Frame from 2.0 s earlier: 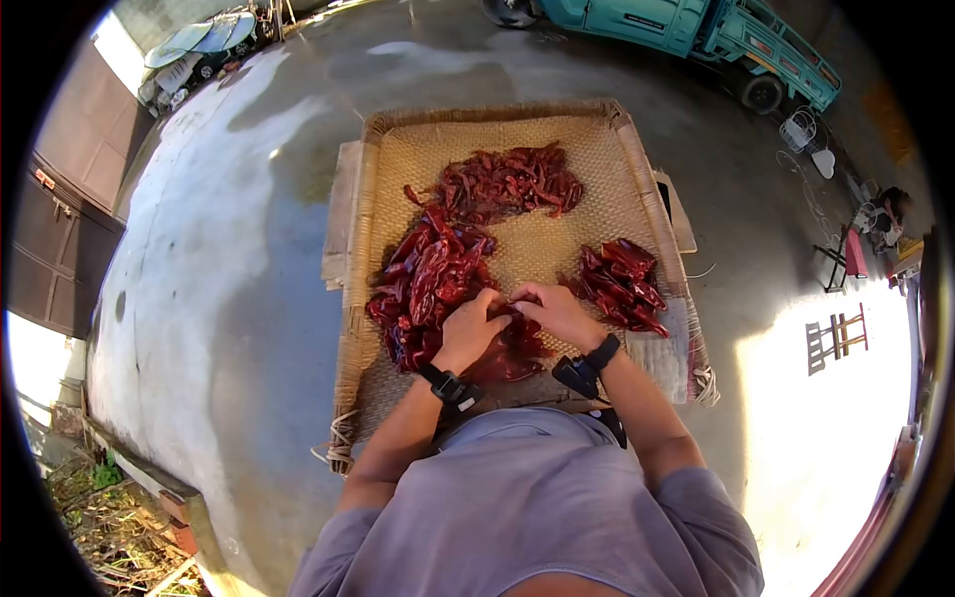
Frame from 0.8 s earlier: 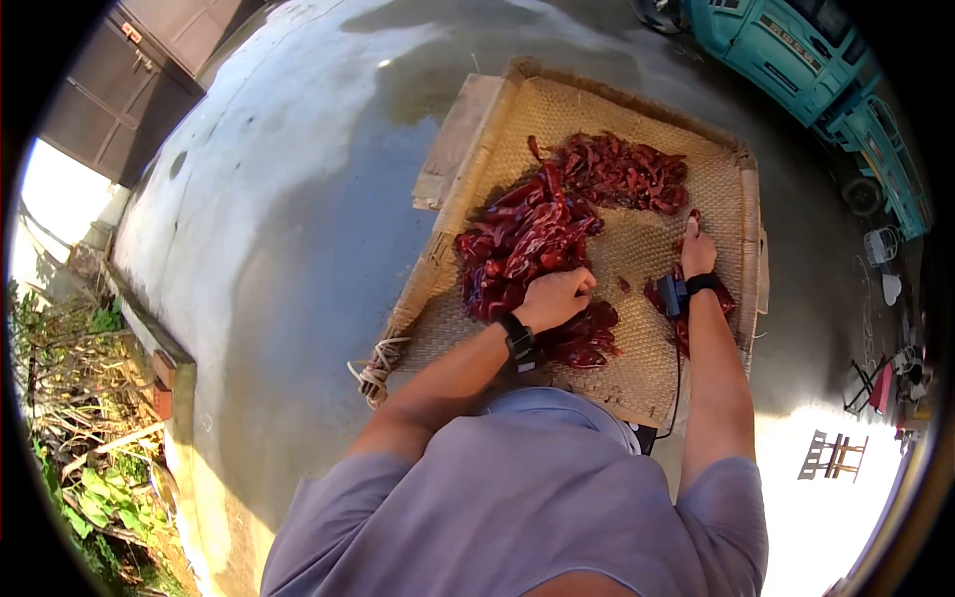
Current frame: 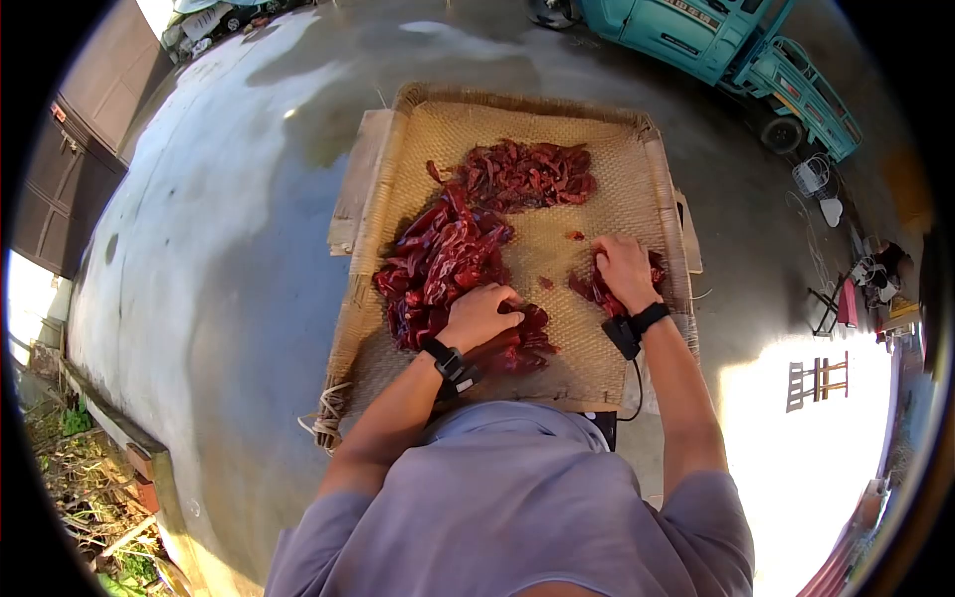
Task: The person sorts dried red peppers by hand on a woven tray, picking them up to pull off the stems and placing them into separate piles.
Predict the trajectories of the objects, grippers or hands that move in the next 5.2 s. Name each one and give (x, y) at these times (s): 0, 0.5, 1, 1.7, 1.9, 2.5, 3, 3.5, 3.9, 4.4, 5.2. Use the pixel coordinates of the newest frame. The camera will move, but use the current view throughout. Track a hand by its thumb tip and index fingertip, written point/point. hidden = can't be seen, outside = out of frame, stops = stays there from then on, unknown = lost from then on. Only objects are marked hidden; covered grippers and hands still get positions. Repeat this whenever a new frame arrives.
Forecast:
small red pepper scrap: (575, 234) (602, 208) stops
broad dark red pepper: hidden (532, 318) (553, 318) hidden hidden hidden hidden hidden hidden hidden hidden
dried red pepper: hidden hidden hidden (533, 328) (584, 330) hidden hidden hidden hidden hidden hidden
dried red pepper: hidden hidden hidden hidden (511, 351) (554, 323) (660, 333) hidden hidden hidden hidden
glossy red pepper: hidden hidden hidden hidden hidden hidden (537, 358) (567, 339) (653, 344) (664, 346) hidden
broad red pepper: hidden hidden hidden hidden hidden hidden hidden hidden (512, 337) (601, 340) hidden
left hand: (521, 319)/(516, 303) (516, 316)/(512, 303) (516, 318)/(512, 301) (510, 343)/(516, 323) (506, 361)/(515, 339) (544, 322)/(539, 306) (524, 370)/(536, 352) (557, 348)/(561, 331) (504, 350)/(515, 324) (510, 340)/(512, 328) (493, 337)/(499, 308)
right hand: (602, 255)/(598, 244) (556, 297)/(556, 278) (574, 314)/(573, 298) (552, 338)/(545, 322) (596, 339)/(592, 320) (552, 338)/(559, 302) (668, 343)/(667, 322) (588, 347)/(589, 326) (656, 350)/(661, 338) (589, 345)/(591, 325) (603, 345)/(606, 324)

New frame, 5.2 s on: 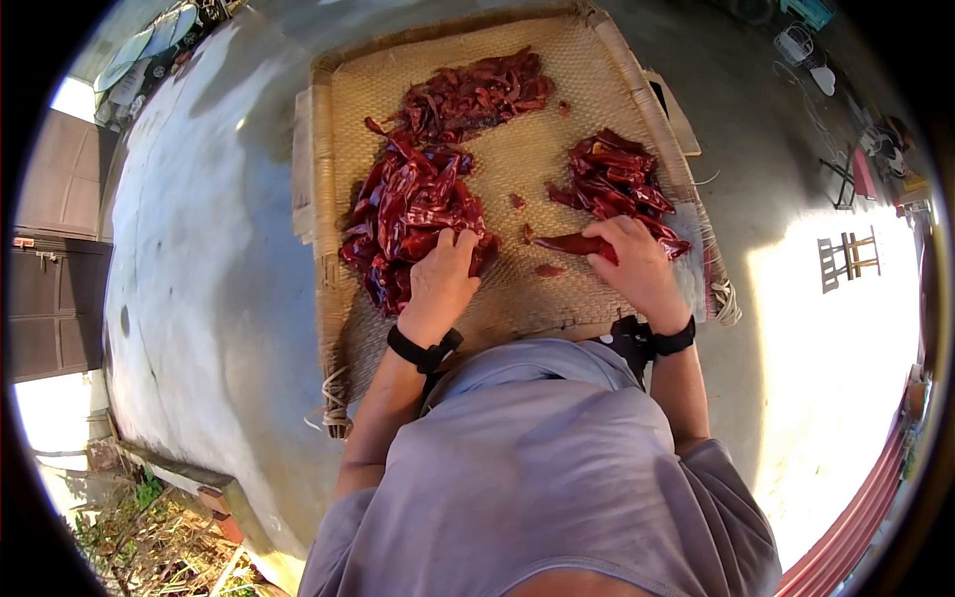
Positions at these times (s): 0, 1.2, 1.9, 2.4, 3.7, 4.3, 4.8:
pointed dark red pepper: hidden (483, 251) (522, 273) (667, 200) hidden hidden hidden
dried red pepper: hidden hidden hidden hidden (489, 245) (638, 227) hidden
dried red pepper: hidden hidden hidden hidden hidden (480, 239) (527, 250)
left hand: (474, 278)/(470, 246) (485, 277)/(470, 250) (492, 274)/(488, 256) (459, 249)/(454, 223) (481, 255)/(485, 233) (487, 252)/(493, 235) (517, 249)/(515, 236)
right hand: (597, 257)/(593, 233) (666, 235)/(676, 207) (536, 274)/(527, 257) (644, 225)/(649, 201) (582, 254)/(586, 217) (629, 227)/(631, 219) (535, 266)/(531, 240)

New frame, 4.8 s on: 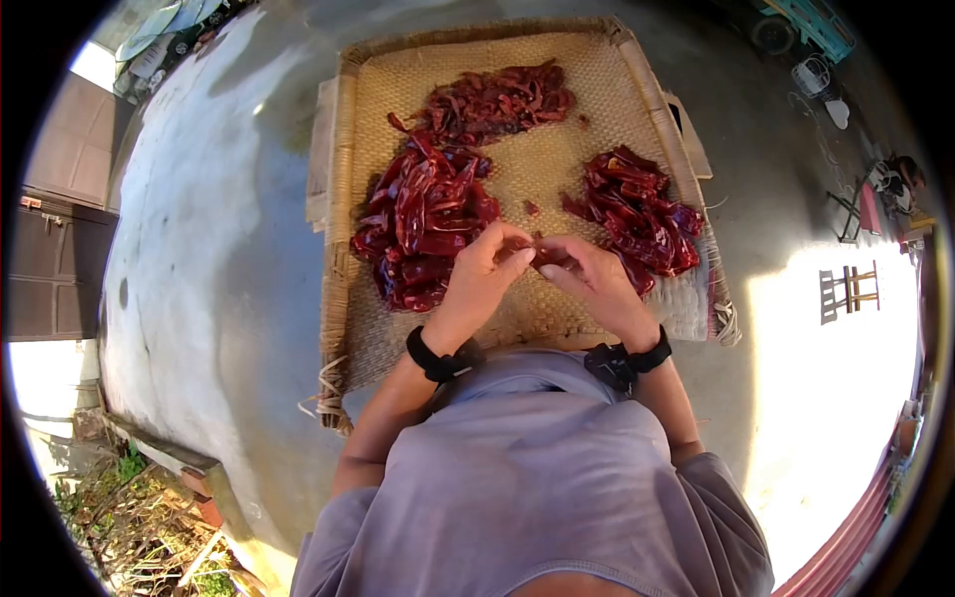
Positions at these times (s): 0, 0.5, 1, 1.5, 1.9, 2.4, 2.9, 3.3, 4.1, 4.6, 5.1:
dried red pepper: (540, 254) (677, 215) hidden hidden hidden hidden hidden hidden hidden hidden hidden
dried red pepper: hidden (486, 255) (500, 266) (632, 202) hidden hidden hidden hidden hidden hidden hidden
long red pepper: hidden hidden hidden hidden (446, 239) (494, 225) (645, 147) (589, 116) stops
dried red pepper: hidden hidden hidden hidden hidden hidden (432, 203) (492, 213) (621, 136) hidden hidden
dried red pepper: hidden hidden hidden hidden hidden hidden hidden hidden (485, 210) (506, 202) (587, 156)
slender red pepper: hidden hidden hidden hidden hidden hidden hidden hidden hidden (497, 231) (513, 243)
left hand: (531, 252)/(529, 239) (474, 266)/(483, 235) (489, 270)/(485, 250) (450, 261)/(446, 232) (444, 254)/(445, 236) (470, 242)/(465, 225) (454, 235)/(446, 207) (482, 235)/(476, 207) (491, 254)/(494, 237) (494, 260)/(495, 249) (499, 250)/(494, 229)
right hand: (547, 270)/(545, 245) (668, 228)/(673, 214) (519, 272)/(515, 246) (629, 218)/(626, 199) (528, 257)/(521, 239) (511, 235)/(503, 208) (644, 150)/(656, 136) (498, 225)/(495, 204) (613, 159)/(614, 145) (521, 223)/(518, 195) (613, 162)/(611, 148)

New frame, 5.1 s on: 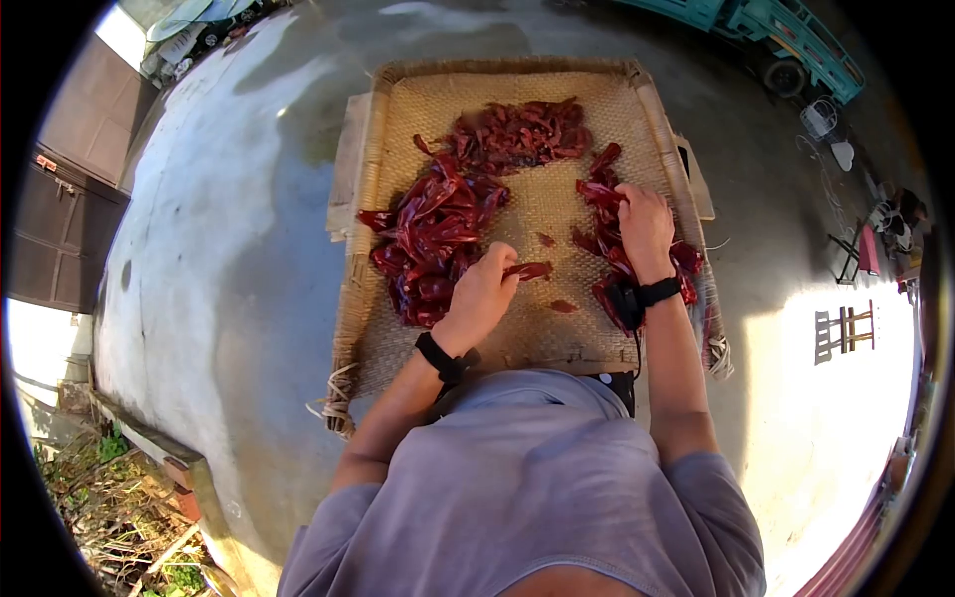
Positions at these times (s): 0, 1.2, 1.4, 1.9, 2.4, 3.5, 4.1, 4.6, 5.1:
tapered dark red pepper: (376, 219) (376, 210) (379, 214) (377, 206) (557, 220) (627, 198) hidden hidden hidden
long dark red pepper: hidden hidden hidden hidden hidden (439, 259) (494, 277) (647, 206) hidden
dried red pepper: hidden hidden hidden hidden hidden hidden hidden (473, 273) (498, 265)
left hand: (512, 275)/(510, 255) (383, 234)/(375, 215) (377, 225)/(369, 202) (369, 205)/(364, 195) (443, 241)/(425, 205) (442, 276)/(439, 249) (485, 291)/(478, 269) (466, 290)/(467, 265) (481, 281)/(480, 259)
right hand: (624, 201)/(623, 188) (581, 240)/(581, 211) (571, 248)/(569, 221) (554, 251)/(552, 230) (567, 229)/(561, 207) (624, 205)/(634, 183) (501, 281)/(494, 264) (638, 203)/(652, 184) (503, 276)/(499, 256)

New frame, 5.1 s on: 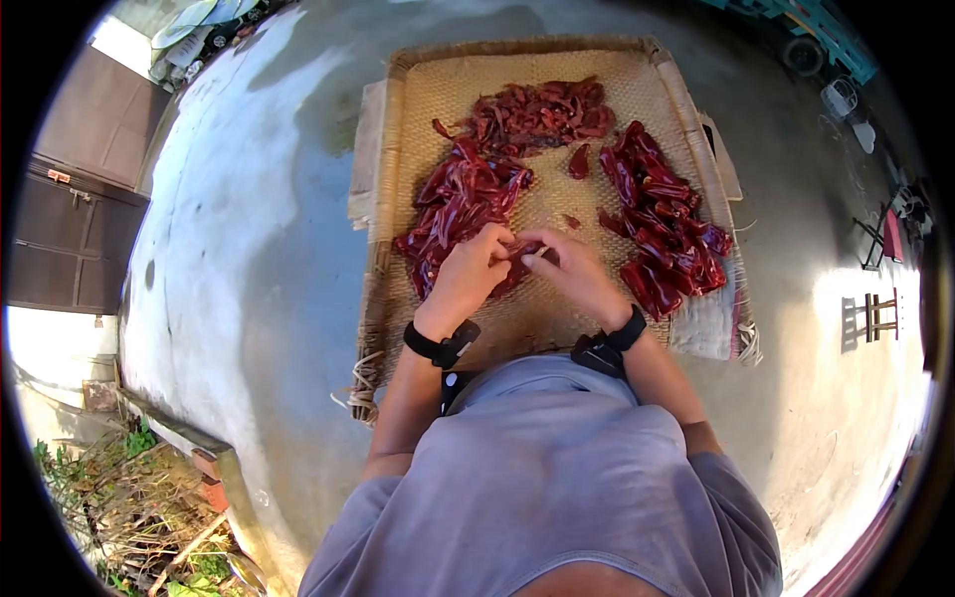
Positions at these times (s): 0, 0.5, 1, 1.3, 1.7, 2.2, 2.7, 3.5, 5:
dried red pepper: (522, 249) (664, 185) hidden hidden hidden hidden hidden hidden hidden
dried red pepper: hidden (520, 275) (576, 216) (633, 198) hidden hidden hidden hidden hidden
wide red pepper: hidden hidden hidden (473, 283) (524, 257) (672, 194) hidden hidden hidden
dried red pepper: hidden hidden hidden hidden hidden (493, 252) (569, 232) hidden hidden
dried red pepper: hidden hidden hidden hidden hidden hidden (510, 259) (549, 262) hidden
left hand: (506, 265)/(504, 243) (509, 289)/(507, 266) (472, 286)/(470, 261) (466, 299)/(468, 284) (506, 270)/(504, 255) (475, 274)/(482, 265) (508, 269)/(510, 252) (522, 281)/(525, 270) (516, 203)/(521, 185)
right hand: (529, 260)/(523, 239) (660, 190)/(669, 171) (596, 221)/(595, 208) (627, 208)/(633, 188) (531, 263)/(528, 248) (659, 197)/(671, 178) (575, 241)/(575, 225) (548, 275)/(539, 256) (658, 200)/(667, 180)

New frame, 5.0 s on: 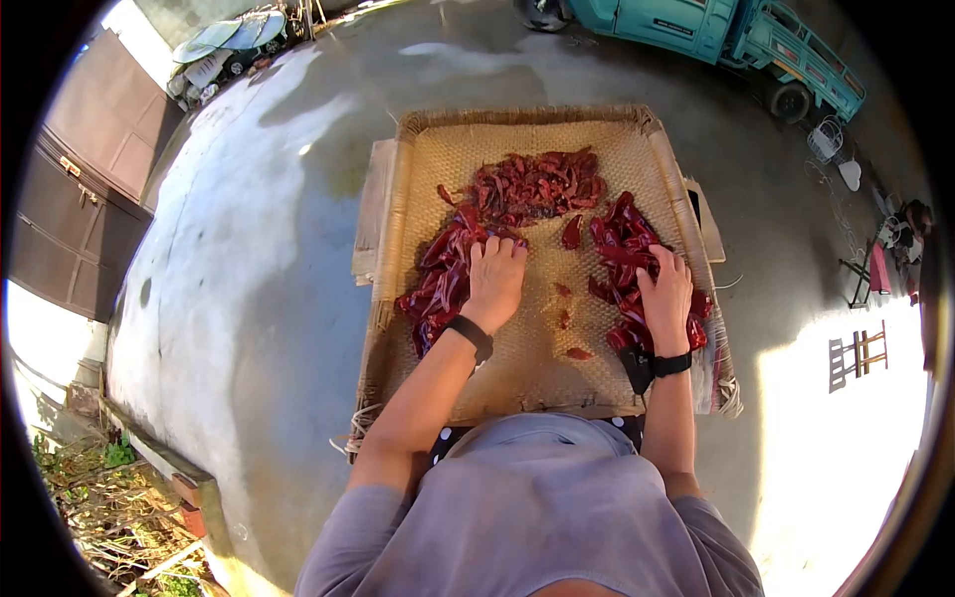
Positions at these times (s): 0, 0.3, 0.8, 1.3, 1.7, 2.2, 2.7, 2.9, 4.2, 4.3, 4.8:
long red pepper: hidden (505, 232) (566, 285) (598, 264) hidden hidden hidden hidden hidden hidden hidden
pointed dark red pepper: hidden hidden hidden (531, 293) (544, 299) (616, 228) hidden hidden hidden hidden hidden
bunch of dried red peppers: hidden hidden hidden hidden hidden (471, 234) (471, 234) (471, 234) (464, 227) (458, 234) (452, 266)
left hand: (512, 271)/(518, 255) (513, 269)/(528, 248) (550, 278)/(546, 257) (518, 283)/(516, 278) (532, 291)/(531, 299) (527, 308)/(531, 304) (524, 307)/(530, 305) (524, 307)/(529, 305) (523, 312)/(533, 299) (522, 311)/(532, 298) (523, 312)/(533, 306)
right hand: (642, 269)/(652, 250) (622, 286)/(631, 260) (570, 298)/(577, 269) (606, 274)/(607, 256) (559, 302)/(557, 280) (616, 238)/(617, 216) (500, 248)/(504, 229) (503, 255)/(505, 240) (469, 220)/(458, 202) (469, 228)/(453, 209) (463, 257)/(442, 241)

